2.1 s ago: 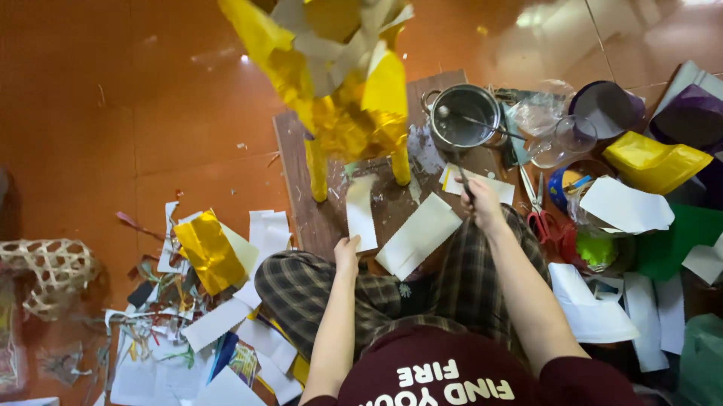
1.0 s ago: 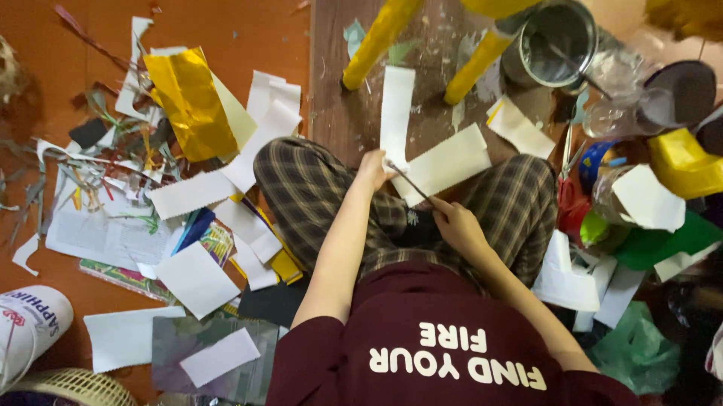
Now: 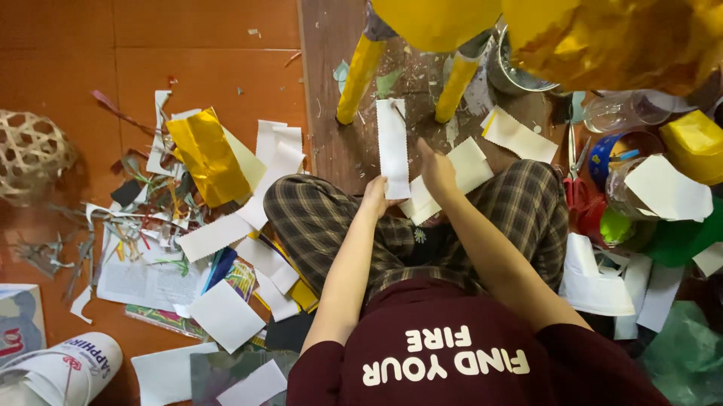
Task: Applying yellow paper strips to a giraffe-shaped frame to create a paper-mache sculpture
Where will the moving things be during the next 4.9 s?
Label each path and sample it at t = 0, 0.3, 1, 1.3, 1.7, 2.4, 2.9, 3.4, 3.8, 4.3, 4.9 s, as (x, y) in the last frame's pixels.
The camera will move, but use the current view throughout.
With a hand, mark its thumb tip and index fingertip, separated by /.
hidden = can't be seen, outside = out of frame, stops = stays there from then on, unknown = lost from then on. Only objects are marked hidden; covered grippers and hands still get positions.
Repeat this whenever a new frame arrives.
thin glue brush: (407, 124) (443, 138) (549, 96) stops
yellow paper strip with white back: (393, 149) (395, 148) (406, 150) (413, 140) (488, 91) outside outside outside outside outside outside
left hand: (389, 173)/(389, 172) (390, 171)/(388, 172) (394, 154)/(402, 157) (413, 164)/(401, 134) (337, 166)/(325, 151) unknown
right hand: (424, 160)/(417, 137) (457, 171)/(455, 148) (484, 118)/(483, 88) (448, 161)/(446, 155) outside unknown

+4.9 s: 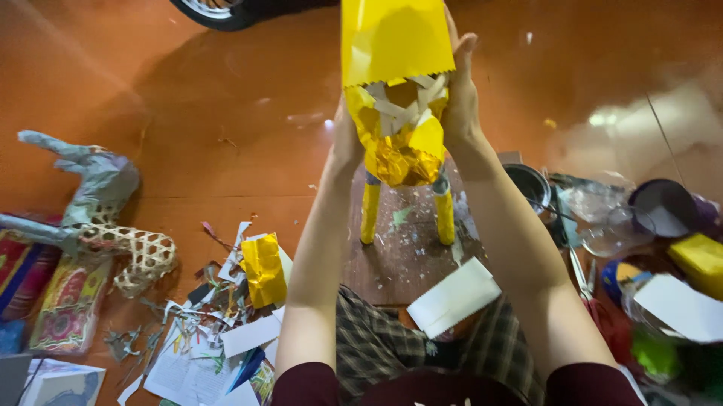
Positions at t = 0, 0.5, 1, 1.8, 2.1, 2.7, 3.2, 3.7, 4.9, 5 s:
thin glue brush: (524, 204) (524, 204) (524, 204) (516, 220) (467, 277) (419, 265) (418, 299) (418, 241) (545, 234) (545, 234)
yellow paper strip with white back: (453, 297) (453, 297) (473, 289) (416, 275) (413, 270) (415, 269) (416, 259) (418, 264) (429, 269) (436, 272)
left hand: (347, 74)/(337, 45) (411, 285)/(402, 275) (431, 310)/(428, 301) (412, 288)/(404, 287) (412, 290)/(406, 288) (412, 287)/(411, 289) (411, 280)/(409, 285) (418, 285)/(417, 289) (415, 267)/(423, 267) (420, 266)/(430, 270)
right hand: (472, 51)/(437, 8) (419, 283)/(419, 266) (435, 272)/(441, 246) (534, 248)/(522, 234) (491, 312)/(489, 296) (446, 298)/(440, 282) (456, 339)/(450, 329) (441, 276)/(434, 264) (469, 259)/(460, 244) (450, 271)/(444, 267)

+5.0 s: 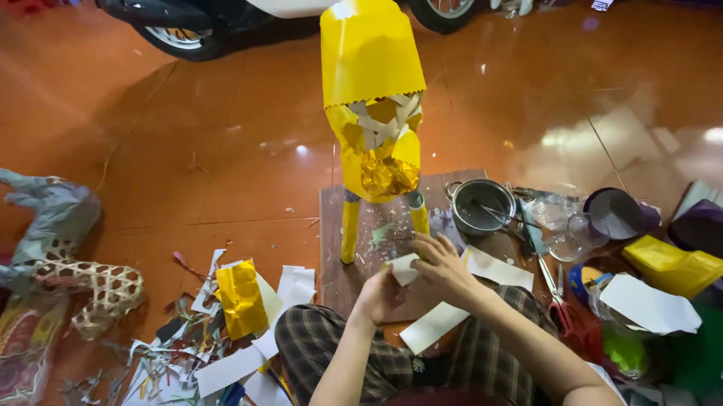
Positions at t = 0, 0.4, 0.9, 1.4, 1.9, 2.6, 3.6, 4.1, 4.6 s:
yellow paper strip with white back: (406, 268) (394, 257) (377, 113) (353, 105) (353, 104) (353, 101) (358, 107) (343, 115) (361, 121)
left hand: (391, 264)/(401, 268) (373, 269)/(371, 264) (235, 107)/(259, 140) (259, 85)/(280, 104) (270, 66)/(295, 86) (291, 71)/(314, 90) (330, 126)/(310, 93) (307, 153)/(324, 135) (403, 301)/(398, 293)
right hand: (418, 266)/(412, 262) (437, 243)/(430, 242) (489, 64)/(475, 60) (423, 68)/(406, 69) (417, 71)/(403, 85) (403, 73)/(397, 90) (397, 103)/(404, 61) (378, 120)/(407, 79) (415, 297)/(406, 285)

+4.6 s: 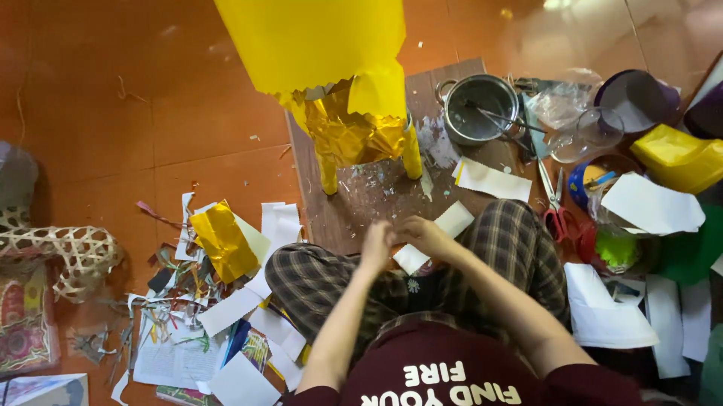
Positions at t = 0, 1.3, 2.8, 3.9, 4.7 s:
thin glue brush: (500, 129) (477, 143) (417, 256) (397, 210) (415, 194)
yellow paper strip with white back: (443, 229) (424, 238) (374, 198) (379, 208) (367, 223)
yellow paper strip with white back: hidden hidden (419, 222) (398, 184) (402, 181)
left hand: (396, 233)/(390, 225) (401, 242)/(397, 242) (379, 219)/(384, 221) (380, 224)/(380, 228) (362, 232)/(366, 232)
right hand: (408, 231)/(398, 219) (492, 169)/(483, 156) (443, 261)/(436, 252) (418, 227)/(410, 213) (417, 218)/(416, 208)

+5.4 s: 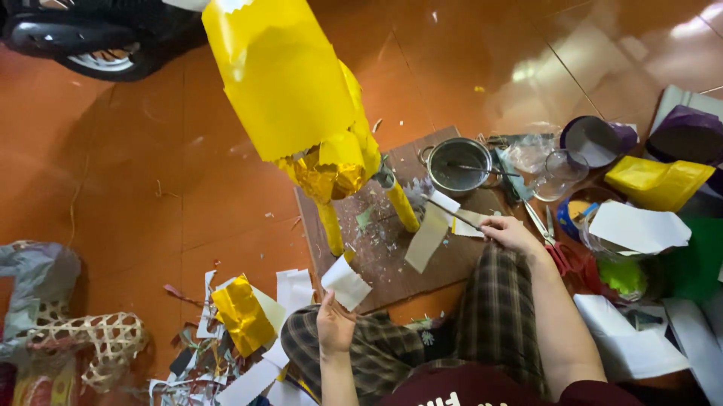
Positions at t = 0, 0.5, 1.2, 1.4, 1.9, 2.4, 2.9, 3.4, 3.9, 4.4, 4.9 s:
yellow paper animal sculpture: (307, 118) (307, 118) (307, 118) (307, 118) (307, 118) (307, 118) (307, 118) (307, 118) (296, 136) stops
thin glue brush: (452, 213) (459, 212) (465, 207) (462, 200) (462, 183) (476, 199) stops
yellow paper strip with white back: (346, 282) (348, 285) (358, 289) (359, 290) (365, 283) (383, 264) (381, 251) (302, 149) (304, 154) (306, 151) (306, 161)
yellow paper strip with white back: (430, 231) (438, 225) (435, 213) (435, 210) (435, 207) (438, 224) stops
left hand: (331, 294)/(340, 274) (332, 286)/(341, 274) (343, 292)/(346, 276) (344, 292)/(346, 277) (351, 286)/(354, 269) (364, 264)/(378, 257) (341, 273)/(333, 263) (176, 165)/(215, 178) (227, 150)/(252, 144) (227, 148)/(250, 126) (235, 141)/(267, 140)
right hand: (483, 230)/(478, 232) (474, 231)/(475, 222) (474, 211)/(469, 208) (473, 211)/(471, 205) (475, 190)/(479, 192) (425, 240)/(406, 228) (431, 227)/(419, 225) (389, 88)/(375, 102) (356, 108)/(330, 109) (356, 105)/(342, 124) (359, 121)/(347, 135)

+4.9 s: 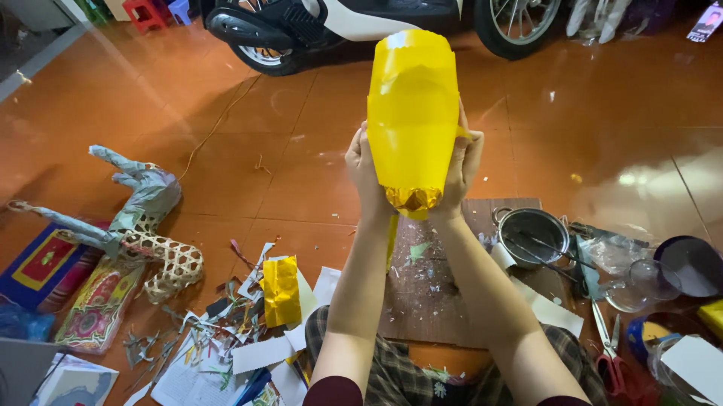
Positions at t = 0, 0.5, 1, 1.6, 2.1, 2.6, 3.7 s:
yellow paper animal sculpture: (412, 135) (410, 130) (407, 129) (406, 132) (417, 131) (423, 130) (425, 128)
left hand: (366, 124)/(388, 132) (364, 120)/(388, 138) (380, 130)/(372, 120) (402, 130)/(384, 110) (361, 154)/(369, 131) (366, 146)/(391, 130) (372, 135)/(404, 132)
right hand: (467, 138)/(452, 147) (457, 131)/(441, 142) (454, 130)/(448, 132) (450, 136)/(457, 115) (468, 147)/(473, 121) (428, 174)/(438, 158) (448, 186)/(450, 149)

